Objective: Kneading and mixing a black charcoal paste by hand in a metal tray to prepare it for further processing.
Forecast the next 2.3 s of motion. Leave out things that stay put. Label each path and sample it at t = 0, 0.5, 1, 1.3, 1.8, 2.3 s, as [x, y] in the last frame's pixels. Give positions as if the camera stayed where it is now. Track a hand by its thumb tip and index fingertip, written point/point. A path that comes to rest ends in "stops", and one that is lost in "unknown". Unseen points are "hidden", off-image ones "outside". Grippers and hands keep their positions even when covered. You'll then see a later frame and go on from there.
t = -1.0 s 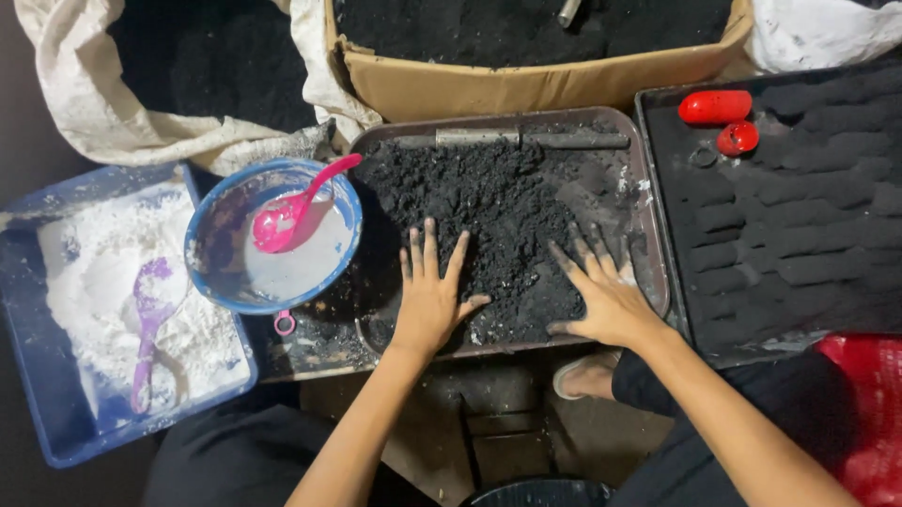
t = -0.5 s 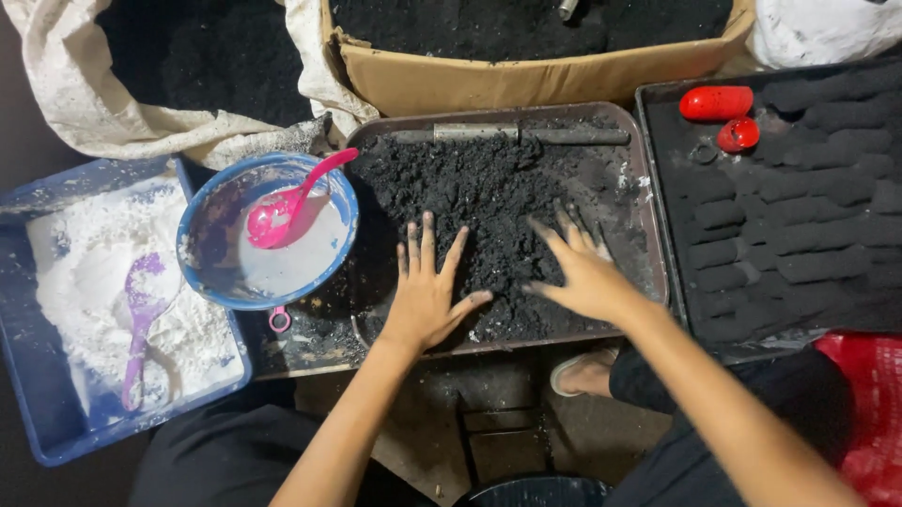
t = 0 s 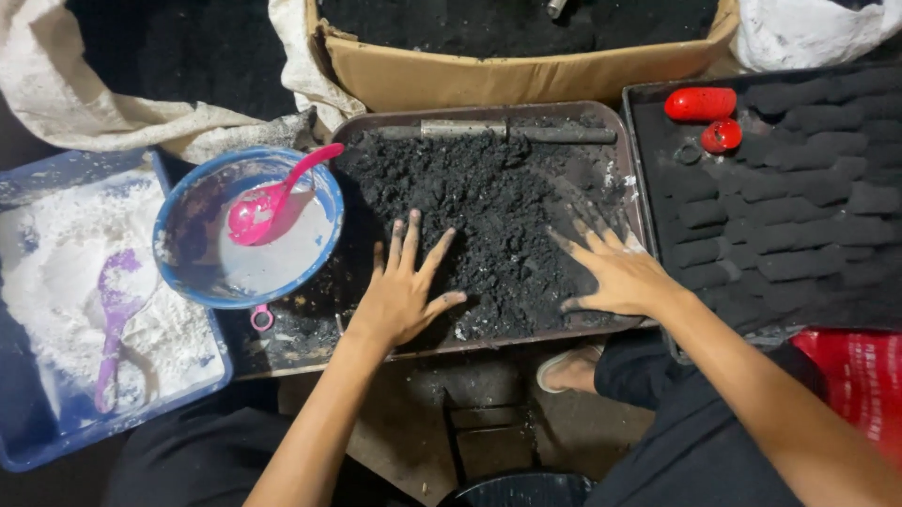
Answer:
black charcoal paste: [472, 228] [470, 229] [452, 225] [440, 224] stops
left hand: [467, 301]/[451, 230] [463, 300]/[454, 233] [433, 308]/[421, 210] [436, 287]/[406, 212] [422, 282]/[397, 215] [423, 290]/[398, 224]
right hand: [558, 309]/[553, 238] [517, 283]/[528, 222] [483, 319]/[481, 223] [458, 267]/[457, 200] [462, 246]/[465, 223] [454, 271]/[466, 257]

